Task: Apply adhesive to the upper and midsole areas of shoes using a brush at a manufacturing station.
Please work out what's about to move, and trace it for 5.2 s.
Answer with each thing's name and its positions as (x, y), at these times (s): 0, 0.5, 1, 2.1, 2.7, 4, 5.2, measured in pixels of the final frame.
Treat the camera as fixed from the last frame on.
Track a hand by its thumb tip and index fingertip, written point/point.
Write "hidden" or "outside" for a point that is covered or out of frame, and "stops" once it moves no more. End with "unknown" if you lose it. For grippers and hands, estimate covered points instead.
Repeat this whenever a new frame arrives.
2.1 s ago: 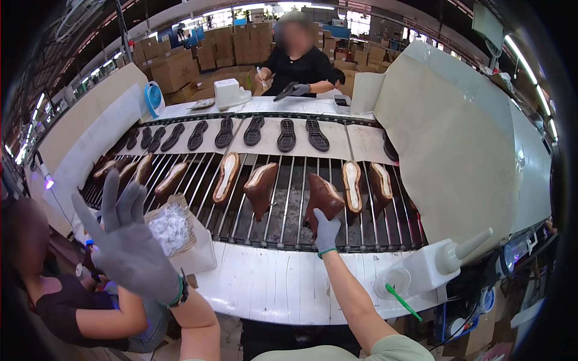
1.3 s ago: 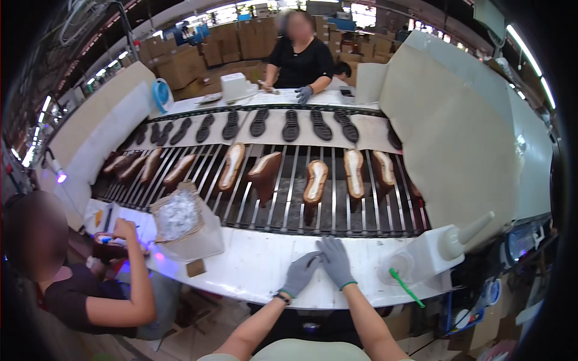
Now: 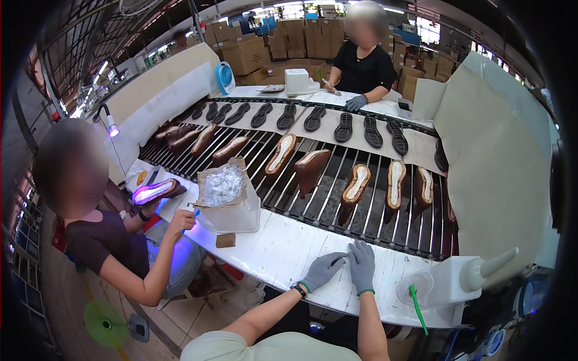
left hand: (342, 261)/(345, 253) (336, 263)/(338, 257) (340, 257)/(342, 251) (340, 259)/(342, 253) (340, 259)/(342, 252) (340, 259)/(342, 259) (335, 259)/(336, 261)

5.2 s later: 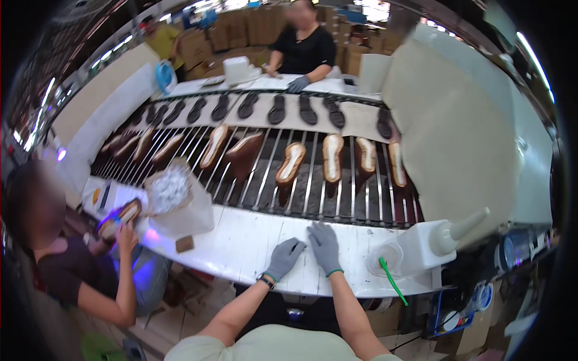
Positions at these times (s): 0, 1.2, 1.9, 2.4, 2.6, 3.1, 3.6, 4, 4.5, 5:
brown leather ankle boot: (365, 160) (365, 160) (365, 160) (365, 160) (365, 160) (365, 160) (363, 165) (303, 225) (269, 262) (277, 276)
left hand: (301, 246)/(302, 248) (308, 244)/(307, 250) (303, 245)/(304, 251) (286, 208)/(267, 195) (284, 189)/(266, 180) (293, 216)/(282, 200) (290, 248)/(285, 230) (292, 238)/(293, 222) (285, 271)/(273, 252) (292, 290)/(279, 268)
right hand: (311, 237)/(310, 229) (323, 239)/(314, 229) (317, 232)/(314, 227) (319, 234)/(318, 229) (317, 235)/(316, 230) (347, 197)/(354, 193) (364, 163)/(376, 163) (334, 236)/(338, 217) (390, 284)/(397, 284) (391, 278)/(396, 279)

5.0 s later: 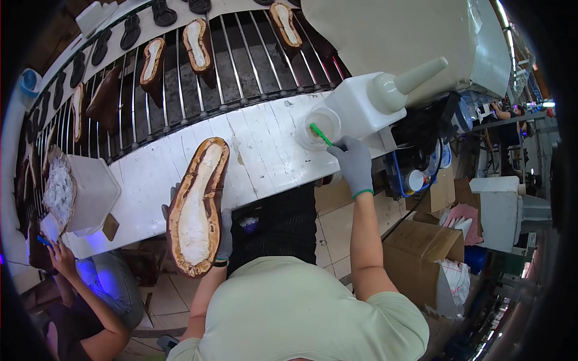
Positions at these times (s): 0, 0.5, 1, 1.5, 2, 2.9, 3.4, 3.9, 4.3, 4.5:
brown leather ankle boot: (198, 206) (219, 208) (241, 203) (229, 207) (230, 206) (219, 211) (215, 218) (202, 213) (201, 193) (204, 187)
green adhesive brush: (327, 141) (296, 136) (259, 189) (260, 178) (259, 140) (256, 199) (249, 230) (222, 219) (233, 158) (207, 172)
left hand: (226, 209)/(198, 193) (223, 204)/(223, 179) (250, 202)/(227, 185) (262, 204)/(218, 194) (260, 199)/(219, 194) (258, 201)/(211, 189) (249, 211)/(223, 178) (238, 231)/(222, 177) (230, 220)/(223, 163) (227, 217)/(222, 162)
right hand: (331, 149)/(337, 148) (304, 148)/(293, 145) (271, 206)/(263, 190) (273, 188)/(267, 176) (272, 150)/(273, 143) (270, 205)/(261, 193) (264, 235)/(249, 220) (246, 211)/(227, 200) (250, 166)/(241, 153) (238, 170)/(225, 157)

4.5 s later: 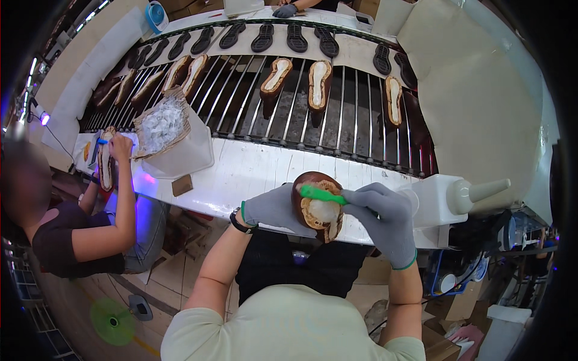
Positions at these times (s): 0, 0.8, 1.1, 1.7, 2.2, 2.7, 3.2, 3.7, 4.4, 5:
brown leather ankle boot: (318, 206) (311, 192) (303, 196) (284, 199) (305, 210) (316, 218) (325, 225) (322, 226) (300, 204) (295, 200)
green adhesive brush: (331, 197) (342, 165) (367, 204) (398, 217) (398, 212) (355, 230) (357, 186) (360, 187) (328, 241) (365, 186)
left hand: (312, 238)/(328, 195) (304, 218)/(320, 182) (295, 225)/(305, 189) (267, 178)/(289, 177) (285, 184)/(312, 186) (305, 193)/(315, 185) (328, 222)/(323, 189) (326, 223)/(323, 192) (299, 186)/(301, 171) (273, 179)/(273, 171)
right hand: (350, 207)/(348, 194) (354, 175)/(354, 164) (374, 216)/(373, 204) (402, 226)/(404, 227) (405, 226)/(399, 227) (365, 239)/(362, 224) (368, 199)/(368, 186) (375, 194)/(370, 181) (340, 243)/(337, 242) (365, 194)/(357, 185)

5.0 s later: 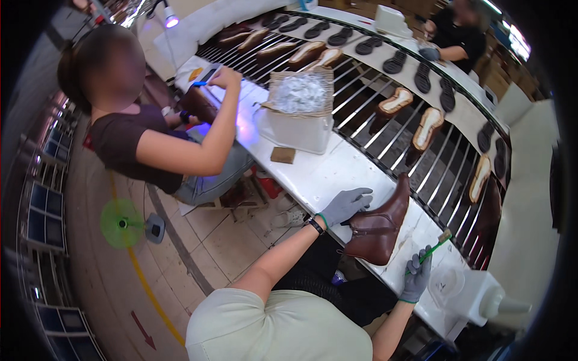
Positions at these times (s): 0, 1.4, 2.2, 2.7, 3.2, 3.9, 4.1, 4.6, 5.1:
left hand: (369, 199)/(370, 191) (363, 198)/(366, 192) (361, 199)/(366, 195) (365, 198)/(368, 195) (498, 103)/(486, 87) (374, 186)/(376, 182) stops

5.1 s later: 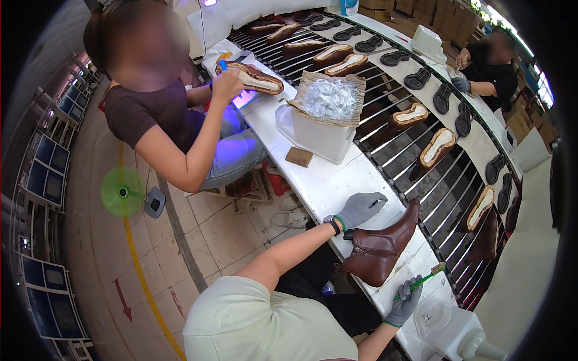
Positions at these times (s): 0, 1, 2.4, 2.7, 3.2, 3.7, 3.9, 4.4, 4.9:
brown leather ankle boot: (383, 247) (383, 247) (383, 249) (385, 253) (371, 257) (381, 276) (383, 278) (380, 285) (377, 287)
green adhesive brush: (422, 281) (422, 285) (429, 326) (425, 325) (421, 320) (385, 327) (385, 322) (399, 305) (397, 304)
left hand: (383, 204)/(385, 201) (384, 205)/(386, 201) (387, 224)/(384, 221) (397, 232)/(385, 223) (382, 226)/(373, 230) (389, 242)/(388, 245) (392, 247)/(389, 250) (393, 261)/(388, 261) (392, 262)/(386, 266)
right hand: (418, 287)/(418, 275) (420, 290)/(421, 278) (421, 336)/(426, 334) (418, 332)/(419, 337) (414, 335)/(412, 334) (385, 336)/(390, 328) (386, 332)/(390, 325) (403, 316)/(405, 311) (401, 316)/(403, 310)

